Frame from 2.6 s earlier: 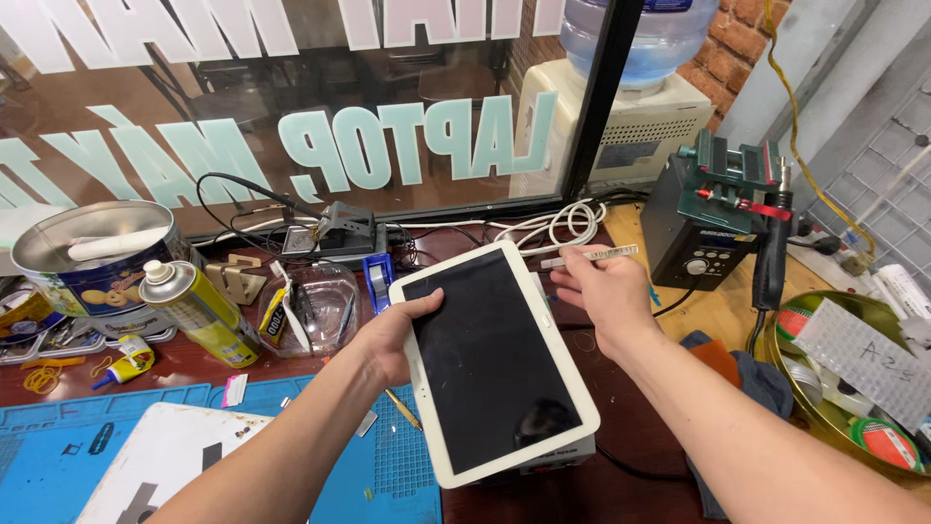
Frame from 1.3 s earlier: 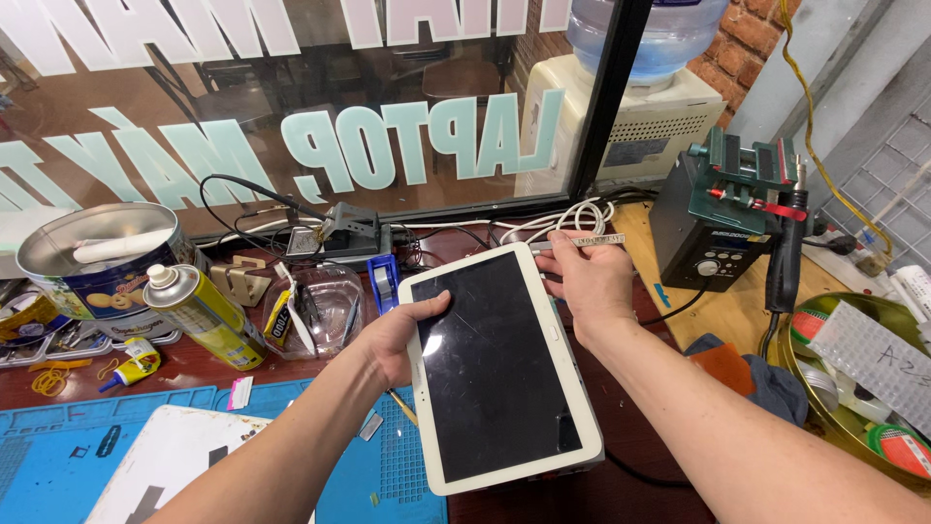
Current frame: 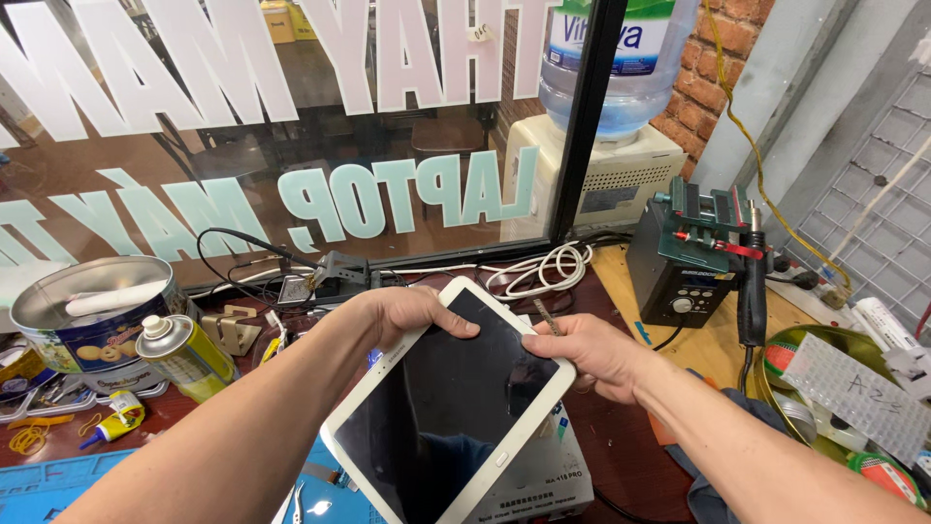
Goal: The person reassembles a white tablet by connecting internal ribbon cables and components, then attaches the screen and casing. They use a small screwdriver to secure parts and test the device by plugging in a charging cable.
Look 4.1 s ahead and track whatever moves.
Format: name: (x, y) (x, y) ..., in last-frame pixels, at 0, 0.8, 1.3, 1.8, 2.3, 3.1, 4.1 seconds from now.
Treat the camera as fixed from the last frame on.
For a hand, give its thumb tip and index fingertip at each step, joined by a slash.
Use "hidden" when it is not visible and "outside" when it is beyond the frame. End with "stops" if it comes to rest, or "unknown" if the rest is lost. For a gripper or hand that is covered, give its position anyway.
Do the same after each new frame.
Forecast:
white tablet: (448, 408) (474, 404) (466, 393) (467, 392) (466, 389) (465, 391) (474, 387)
flat metal pry tool: (548, 319) (575, 333) (601, 318) (616, 329) (615, 331) (595, 324) (582, 297)
left hand: (475, 331)/(481, 331) (375, 360)/(398, 368) (386, 353)/(403, 362) (390, 347)/(407, 359) (389, 346)/(404, 359) (389, 349)/(409, 359) (397, 345)/(412, 356)
right hand: (527, 339)/(527, 348) (557, 337)/(551, 352) (589, 317)/(572, 337) (593, 330)/(590, 329) (591, 329)/(588, 330) (572, 342)/(572, 341) (559, 298)/(557, 304)

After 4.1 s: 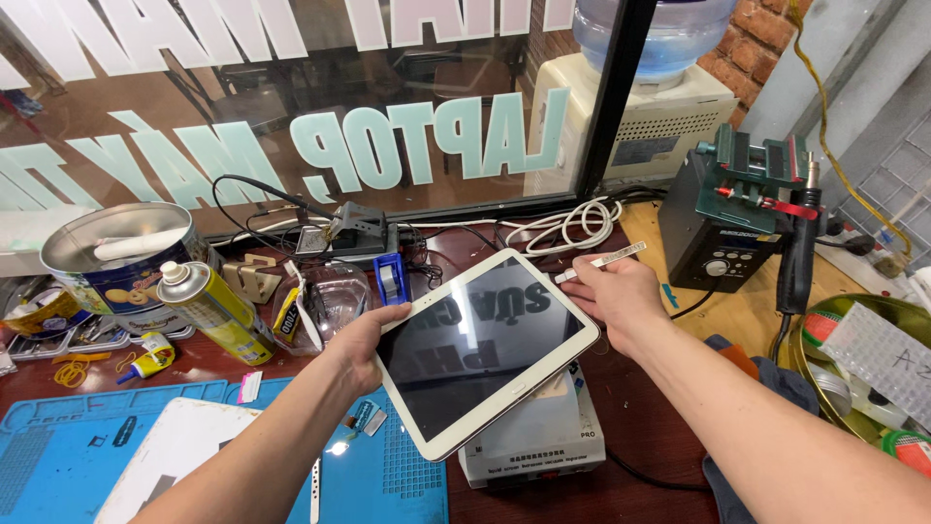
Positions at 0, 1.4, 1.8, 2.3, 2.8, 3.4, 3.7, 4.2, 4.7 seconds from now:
white tablet: (483, 351) (483, 344) (474, 346) (480, 346) (484, 343) (481, 334) (480, 329) (479, 287) (450, 278)
flat metal pry tool: (601, 262) (600, 266) (579, 275) (590, 246) (569, 238) (562, 237) (585, 249) (600, 267) (579, 329)
left hand: (406, 306)/(421, 317) (408, 298)/(420, 311) (407, 300)/(420, 311) (410, 300)/(427, 311) (408, 296)/(422, 307) (408, 290)/(426, 300) (401, 280)/(418, 292) (389, 259)/(418, 283) (369, 273)/(373, 283)
right hand: (576, 262)/(573, 268) (573, 274)/(572, 275) (556, 283)/(562, 285) (574, 246)/(573, 252) (541, 244)/(542, 249) (560, 232)/(557, 234) (572, 227)/(552, 240) (569, 269)/(562, 278) (548, 361)/(563, 363)

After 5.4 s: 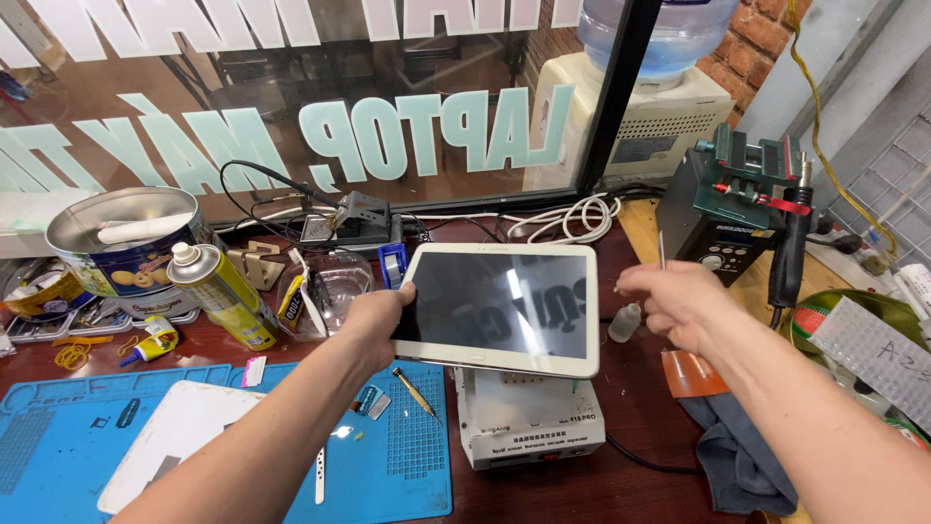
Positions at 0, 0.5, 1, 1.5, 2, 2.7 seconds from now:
white tablet: (498, 307) (516, 326) (513, 313) stops
flat metal pry tool: (662, 258) (556, 263) (479, 250) (391, 252) (353, 272) (394, 234)
tiny tablet component: (617, 290) (517, 294) (433, 275) (357, 296) hidden hidden
left hand: (413, 283)/(419, 298) (438, 296)/(431, 312) (434, 289)/(432, 276) (344, 295)/(350, 297) (192, 329)/(185, 334) (256, 339)/(251, 348)
right hand: (624, 285)/(627, 280) (524, 289)/(527, 282) (446, 274)/(450, 267) (366, 276)/(369, 280) (332, 295)/(338, 298) (377, 256)/(381, 261)

